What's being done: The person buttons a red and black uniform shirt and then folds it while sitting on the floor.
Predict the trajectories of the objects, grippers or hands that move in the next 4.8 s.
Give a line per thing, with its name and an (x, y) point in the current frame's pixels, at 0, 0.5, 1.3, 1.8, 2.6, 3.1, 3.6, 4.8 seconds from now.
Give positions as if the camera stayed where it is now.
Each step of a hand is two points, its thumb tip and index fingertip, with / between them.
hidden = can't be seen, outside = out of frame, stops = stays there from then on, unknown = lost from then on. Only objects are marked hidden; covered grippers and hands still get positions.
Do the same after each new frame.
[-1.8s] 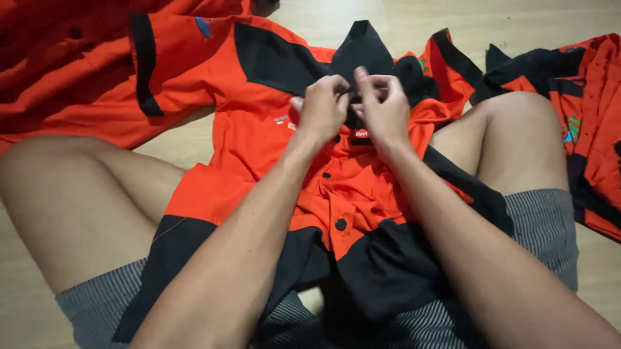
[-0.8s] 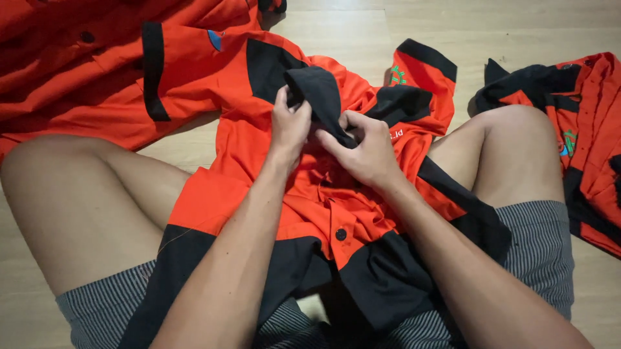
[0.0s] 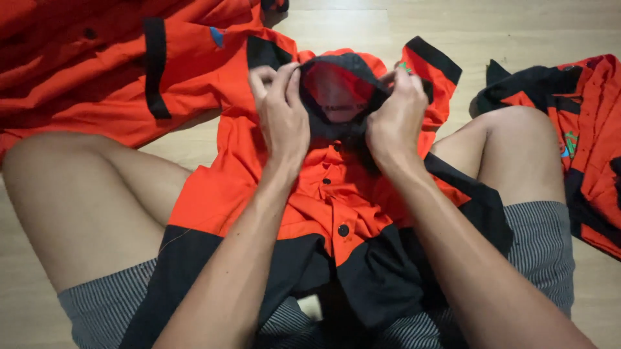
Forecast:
left hand: (291, 72)/(299, 65) (293, 93)/(294, 89) (300, 77)/(311, 74) (310, 78)/(299, 59) (286, 64)/(285, 74) (279, 60)/(275, 65) (288, 94)/(290, 102) (282, 53)/(274, 58)
right hand: (389, 115)/(380, 88) (370, 87)/(368, 80) (392, 57)/(373, 78) (369, 86)/(388, 58) (379, 61)/(386, 60) (384, 95)/(398, 93) (346, 96)/(367, 85) (383, 68)/(407, 66)

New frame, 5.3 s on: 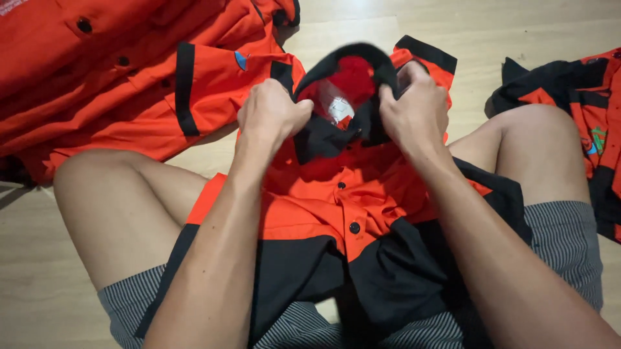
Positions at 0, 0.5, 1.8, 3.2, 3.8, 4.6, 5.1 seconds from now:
red and black uniform shirt: (342, 186) (342, 185) (341, 185) (345, 129) (337, 132) (343, 134) (343, 122)
left hand: (298, 109)/(284, 115) (322, 103)/(276, 57) (312, 57)/(284, 55) outside (326, 117)/(329, 106) (335, 104)/(338, 83) (330, 74)/(329, 52)
right hand: (385, 83)/(395, 91) (391, 86)/(385, 79) (417, 92)/(422, 78) outside (336, 107)/(343, 100) (344, 148)/(343, 128) (324, 151)/(338, 109)

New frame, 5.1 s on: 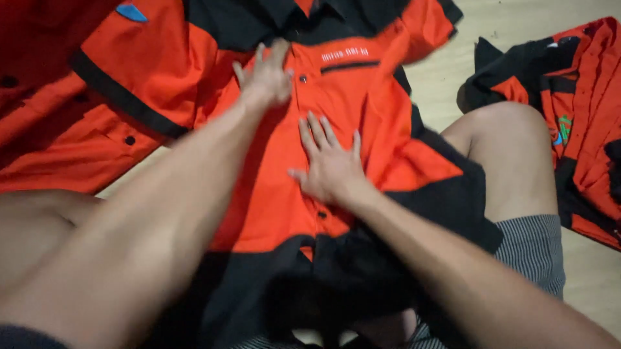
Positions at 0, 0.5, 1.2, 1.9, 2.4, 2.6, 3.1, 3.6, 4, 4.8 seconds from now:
red and black uniform shirt: (309, 131) (311, 124) (299, 116) (296, 132) (295, 135) (295, 141) (294, 148) (301, 129) (300, 118) (302, 118)
left hand: (289, 72)/(286, 43) (290, 176)/(268, 131) (318, 175)/(276, 121) (322, 238)/(312, 221) (325, 260)/(300, 226) (299, 299)/(293, 263) (347, 308)/(355, 293) (220, 143)/(213, 139) (209, 78)/(210, 98) (188, 160)/(162, 143)
right hand: (289, 172)/(301, 120) (347, 142)/(369, 104) (306, 132)/(306, 124) (352, 127)/(379, 73) (300, 222)/(322, 218) (309, 217)/(326, 218) (309, 176)/(332, 201) (353, 134)/(353, 133) (384, 84)/(417, 70) (403, 57)/(404, 75)

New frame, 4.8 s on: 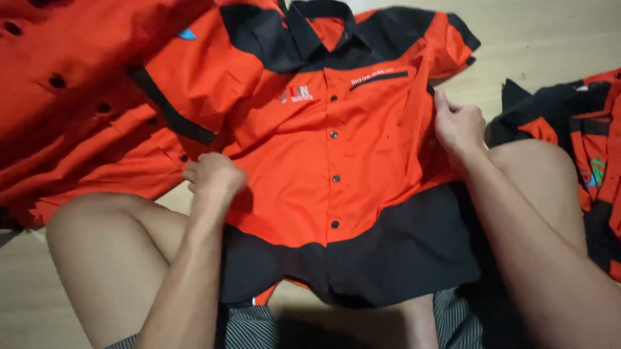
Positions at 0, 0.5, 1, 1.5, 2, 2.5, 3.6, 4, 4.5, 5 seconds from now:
red and black uniform shirt: (334, 145) (332, 143) (341, 135) (349, 126) (349, 126) (350, 124) (350, 154) (348, 151) (347, 150) (342, 156)
left hand: (229, 177)/(208, 160) (239, 139)/(232, 154) unknown
right hand: (430, 96)/(432, 111) (426, 108)/(437, 120) unknown

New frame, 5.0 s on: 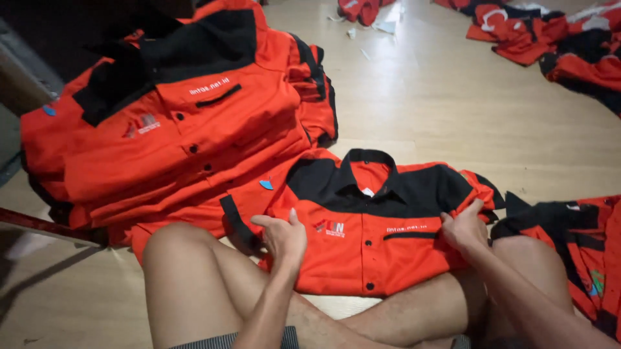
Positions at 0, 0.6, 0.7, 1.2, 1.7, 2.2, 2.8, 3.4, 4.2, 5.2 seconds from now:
red and black uniform shirt: (369, 228) (264, 152) (207, 91) (64, 114) (90, 121) (93, 111) (302, 128) stops
red and black uniform shirt: hidden hidden hidden hidden hidden hidden hidden outside outside (485, 249)
left hand: (297, 212)/(255, 215) (183, 140)/(175, 106) (75, 88)/(47, 47) (124, 162)/(98, 144) (149, 162)/(113, 125) (171, 149)/(139, 113) (275, 184)/(261, 167) outside outside (449, 125)/(441, 107)
right hand: (444, 213)/(479, 201) (420, 44)/(427, 22) outside (217, 102)/(224, 48) (231, 118)/(229, 70) (220, 122)/(235, 76) (305, 171)/(303, 145) outside outside (516, 252)/(532, 223)

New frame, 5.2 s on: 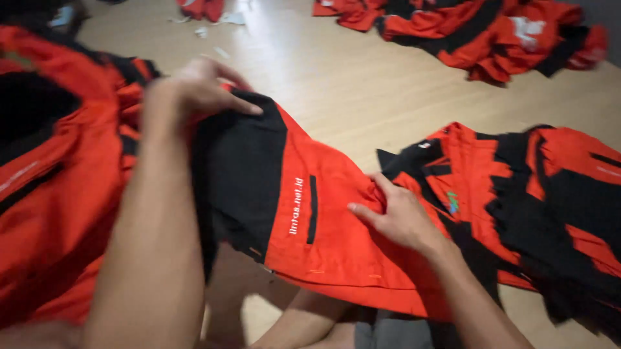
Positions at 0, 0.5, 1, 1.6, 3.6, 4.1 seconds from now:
red and black uniform shirt: (325, 218) (334, 227) (275, 238) (269, 254) (260, 217) (264, 221)
left hand: (257, 110)/(250, 93) (248, 228)/(230, 246) (206, 168)/(190, 157) (227, 184)/(226, 163) (204, 222)/(207, 208) (190, 234)/(183, 228)
right hand: (351, 210)/(363, 177) (312, 217)/(340, 201) (296, 220)/(296, 216) (285, 212)/(306, 181) (262, 229)/(280, 246) (265, 210)/(269, 228)

